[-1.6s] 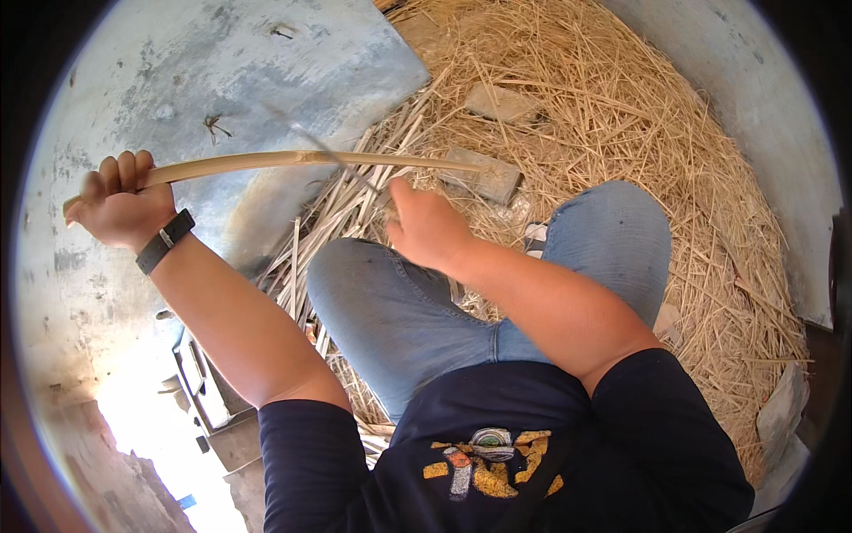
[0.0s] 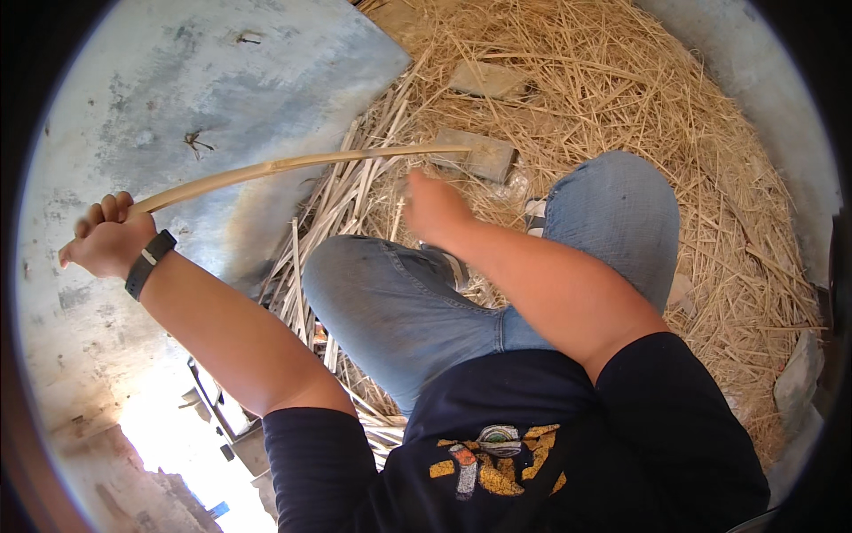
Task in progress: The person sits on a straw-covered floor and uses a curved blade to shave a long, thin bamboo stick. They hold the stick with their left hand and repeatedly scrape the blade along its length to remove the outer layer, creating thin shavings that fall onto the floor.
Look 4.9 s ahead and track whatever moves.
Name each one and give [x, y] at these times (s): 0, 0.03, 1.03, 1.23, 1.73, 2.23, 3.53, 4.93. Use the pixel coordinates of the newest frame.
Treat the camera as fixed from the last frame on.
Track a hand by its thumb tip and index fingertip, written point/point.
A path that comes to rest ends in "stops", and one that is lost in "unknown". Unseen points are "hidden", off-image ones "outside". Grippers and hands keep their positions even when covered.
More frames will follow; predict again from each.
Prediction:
long thin bamboo stick: [269, 168] [269, 167] [269, 168] [269, 168] [270, 169] [266, 162] [252, 153] [267, 157]
curved knife with wooden handle: [363, 156] [357, 155] [354, 154] [450, 154] [449, 151] [328, 148] [304, 147] [328, 147]
left hand: [62, 257]/[87, 228] [61, 256]/[87, 227] [62, 255]/[90, 227] [63, 257]/[90, 230] [64, 260]/[90, 231] [59, 270]/[83, 221] [50, 257]/[76, 198] [53, 260]/[76, 211]
right hand: [415, 206]/[418, 186] [410, 210]/[411, 188] [423, 204]/[426, 186] [454, 198]/[459, 187] [452, 203]/[457, 187] [378, 207]/[387, 189] [356, 207]/[362, 179] [380, 210]/[390, 193]

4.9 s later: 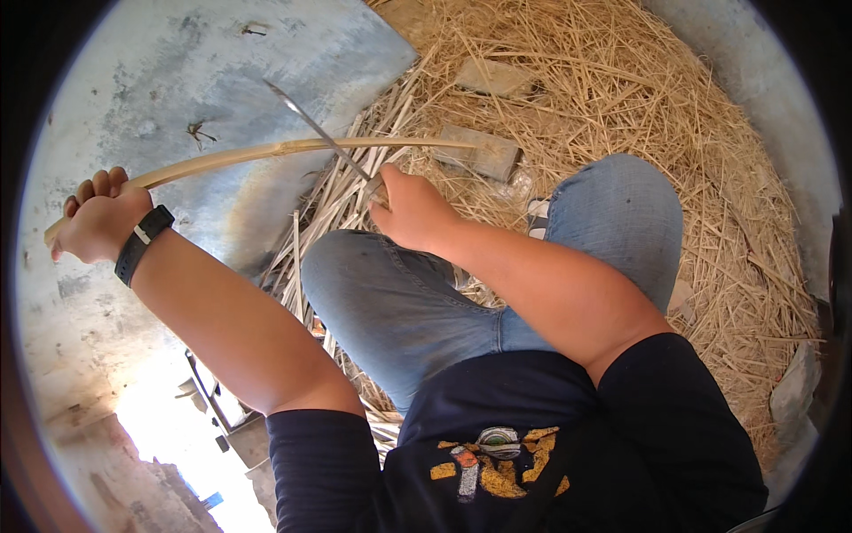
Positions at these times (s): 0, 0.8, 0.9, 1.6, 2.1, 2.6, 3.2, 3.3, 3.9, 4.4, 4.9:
long thin bamboo stick: [269, 151] [255, 145] [255, 144] [249, 146] [248, 149] [244, 147] [239, 144] [240, 145] [233, 144] [237, 145] [240, 150]
curved knife with wooden handle: [330, 141] [313, 128] [311, 130] [329, 126] [315, 131] [317, 130] [326, 131] [322, 131] [319, 138] [325, 130] [337, 130]
left hand: [52, 251]/[76, 202] [41, 233]/[69, 221] [40, 228]/[68, 222] unknown
right hand: [381, 206]/[392, 189] [359, 190]/[363, 160] [359, 191]/[360, 156] [372, 191]/[372, 164] [366, 194]/[367, 170] [354, 195]/[356, 187] [351, 194]/[366, 200] [353, 193]/[367, 197] [347, 207]/[358, 206] [361, 203]/[364, 189] [402, 180]/[402, 152]

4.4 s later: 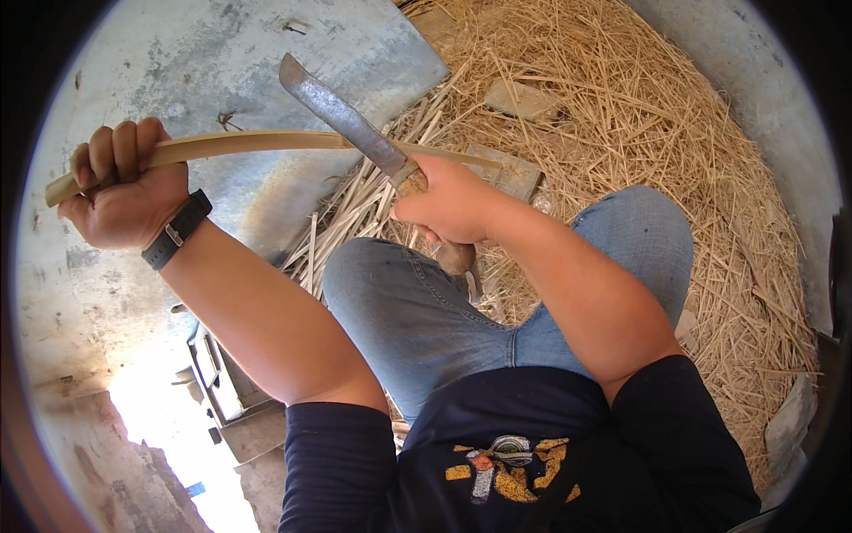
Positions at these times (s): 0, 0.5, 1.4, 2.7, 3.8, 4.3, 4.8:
long thin bamboo stick: [277, 140] [278, 146] [295, 166] [264, 236] [284, 164] [287, 178] [291, 171]
curved knife with wooden handle: [366, 137] [375, 138] [384, 161] [443, 83] [366, 103] [480, 38] [502, 50]
left hand: [55, 205]/[92, 186] [57, 204]/[93, 200] [75, 230]/[105, 230] [147, 515]/[157, 510] [156, 418]/[159, 419] [171, 411]/[181, 408] [183, 394]/[191, 397]
right hand: [395, 212]/[397, 199] [434, 194]/[436, 167] [425, 216]/[432, 193] [473, 149]/[475, 135] [439, 144]/[449, 132] [472, 102]/[494, 102] [477, 95]/[490, 106]

